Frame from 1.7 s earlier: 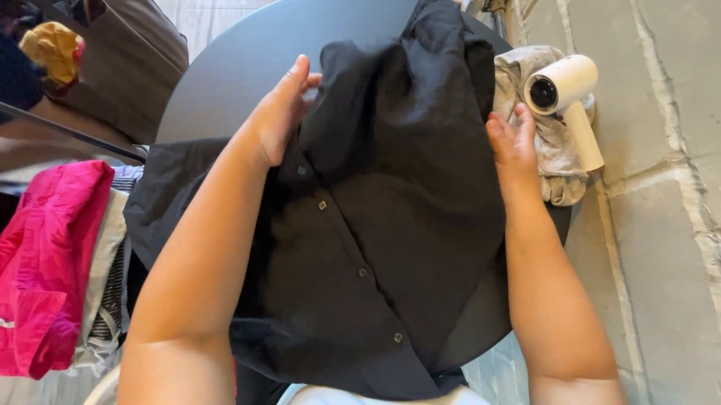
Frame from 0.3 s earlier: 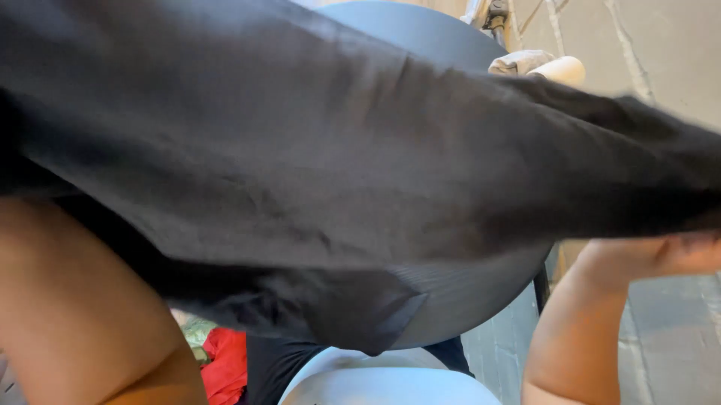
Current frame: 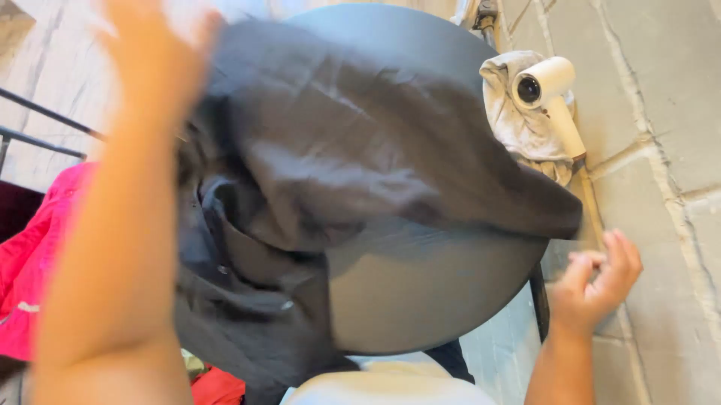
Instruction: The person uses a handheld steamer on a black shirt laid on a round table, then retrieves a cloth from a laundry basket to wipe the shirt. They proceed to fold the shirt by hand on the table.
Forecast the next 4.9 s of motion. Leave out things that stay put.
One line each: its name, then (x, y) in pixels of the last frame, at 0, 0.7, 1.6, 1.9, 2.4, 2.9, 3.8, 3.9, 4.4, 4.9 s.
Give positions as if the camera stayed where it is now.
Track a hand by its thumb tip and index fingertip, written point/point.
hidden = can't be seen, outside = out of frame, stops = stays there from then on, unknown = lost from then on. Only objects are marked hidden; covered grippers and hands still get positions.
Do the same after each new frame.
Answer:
black button-up shirt: (315, 186) (317, 183) (318, 258) (301, 245) (312, 243) (205, 191) (313, 166) (314, 167) (290, 157) (326, 179)
right hand: (602, 256)/(610, 234) (540, 212)/(555, 186) (517, 239)/(511, 234) (512, 239)/(510, 229) (507, 243)/(511, 236) (585, 219)/(587, 206) (505, 201)/(514, 193) (505, 201)/(513, 193) (421, 226)/(442, 179) (426, 249)/(444, 200)

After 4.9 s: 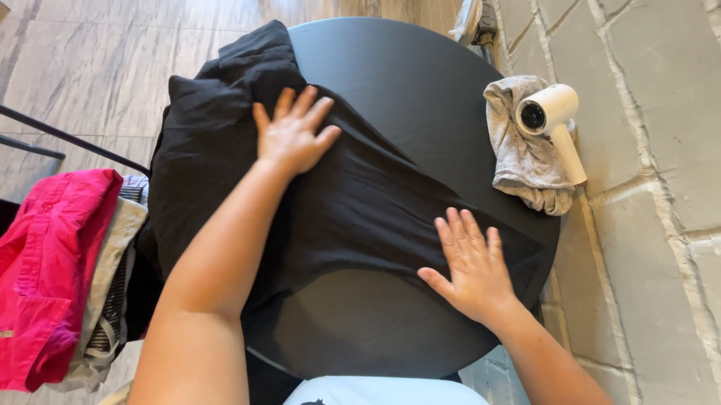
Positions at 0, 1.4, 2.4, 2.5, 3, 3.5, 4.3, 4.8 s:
black button-up shirt: (321, 197) (329, 219) (362, 259) (357, 263) (328, 277) (354, 245) (361, 254) (361, 256)
left hand: (340, 133)/(334, 106) (424, 181)/(426, 180) (197, 131)/(191, 118) (194, 122)/(190, 109) (100, 127)/(105, 109) (307, 179)/(296, 143) (233, 89)/(201, 87) (205, 20)/(193, 7)
right hand: (422, 272)/(441, 222) (479, 219)/(475, 182) (565, 221)/(563, 186) (502, 191)/(494, 160) (336, 171)/(330, 162) (449, 103)/(462, 68) (382, 204)/(395, 163) (378, 207)/(393, 166)

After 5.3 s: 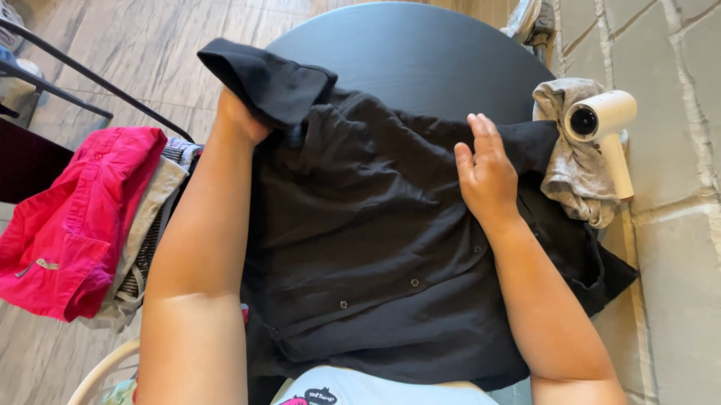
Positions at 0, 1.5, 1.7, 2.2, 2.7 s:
left hand: (247, 62)/(244, 67) (356, 250)/(363, 225) (369, 132)/(370, 102) (272, 99)/(258, 78) (397, 178)/(395, 128)
right hand: (458, 148)/(467, 118) (396, 187)/(421, 142) (396, 198)/(421, 147) (406, 200)/(426, 149) (407, 194)/(425, 147)

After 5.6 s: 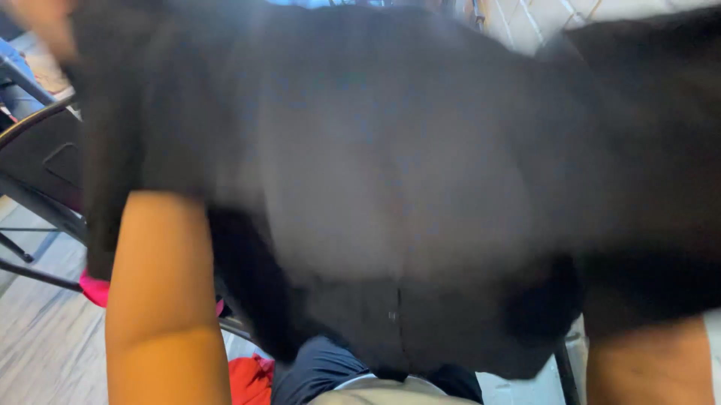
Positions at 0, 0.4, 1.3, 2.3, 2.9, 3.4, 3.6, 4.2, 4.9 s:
black button-up shirt: (383, 180) (398, 241) (397, 216) (415, 233) (426, 231) (413, 247) (405, 225) (399, 221) (405, 224)
left hand: (251, 80)/(204, 26) (363, 182)/(352, 157) (463, 327)/(484, 297) (387, 212)/(383, 184) (402, 212)/(398, 185) (390, 297)/(392, 259) (390, 295)/(394, 257) (388, 295)/(392, 252) (345, 199)/(337, 179)

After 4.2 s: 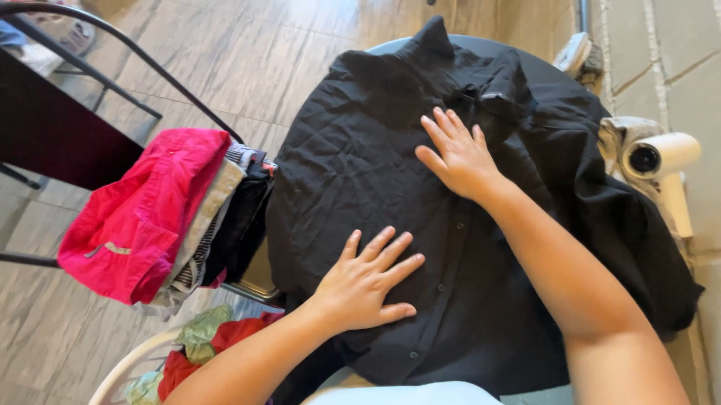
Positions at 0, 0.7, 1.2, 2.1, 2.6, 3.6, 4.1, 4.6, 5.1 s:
black button-up shirt: (434, 214) (440, 210) (444, 217) (429, 241) (427, 198) (436, 210) (436, 212) (430, 207) (442, 247)
white handheld steamer: (664, 163) (664, 163) (664, 163) (646, 150) (639, 154) (644, 162) stops
left hand: (412, 315)/(421, 259) (366, 175)/(357, 142) (459, 172)/(454, 135) (464, 221)/(467, 181) (490, 311)/(514, 265) (487, 170)/(495, 159) (476, 168)/(485, 153) (502, 342)/(529, 302) (456, 234)/(474, 213)
right hand: (418, 152)/(423, 122) (482, 228)/(499, 193) (485, 166)/(491, 143) (655, 182)/(666, 162) (640, 185)/(665, 162) (646, 178)/(682, 152) (482, 210)/(502, 174) (501, 207)/(524, 175) (481, 215)/(498, 178)

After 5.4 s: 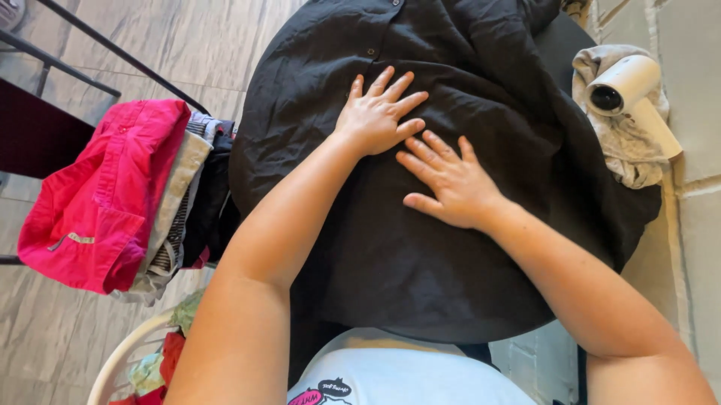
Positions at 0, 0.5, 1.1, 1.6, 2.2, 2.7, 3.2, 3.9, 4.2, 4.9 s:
black button-up shirt: (406, 180) (419, 157) (419, 159) (421, 164) (416, 169) (414, 167) (428, 179) (403, 182) (414, 199) (430, 187)
left hand: (423, 123)/(426, 91) (430, 94)/(430, 63) (429, 97)/(429, 65) (405, 137)/(407, 97) (403, 284)/(408, 228) (411, 323)/(420, 268) (415, 222)/(416, 202) (380, 87)/(379, 71) (381, 86)/(379, 71) (455, 84)/(453, 84)
right hand: (405, 201)/(398, 156) (385, 304)/(356, 260) (384, 296)/(357, 247) (461, 178)/(477, 133) (434, 214)/(437, 167) (327, 117)/(332, 77) (337, 208)/(340, 162) (431, 156)/(432, 123) (524, 147)/(536, 120) (500, 157)/(517, 127)

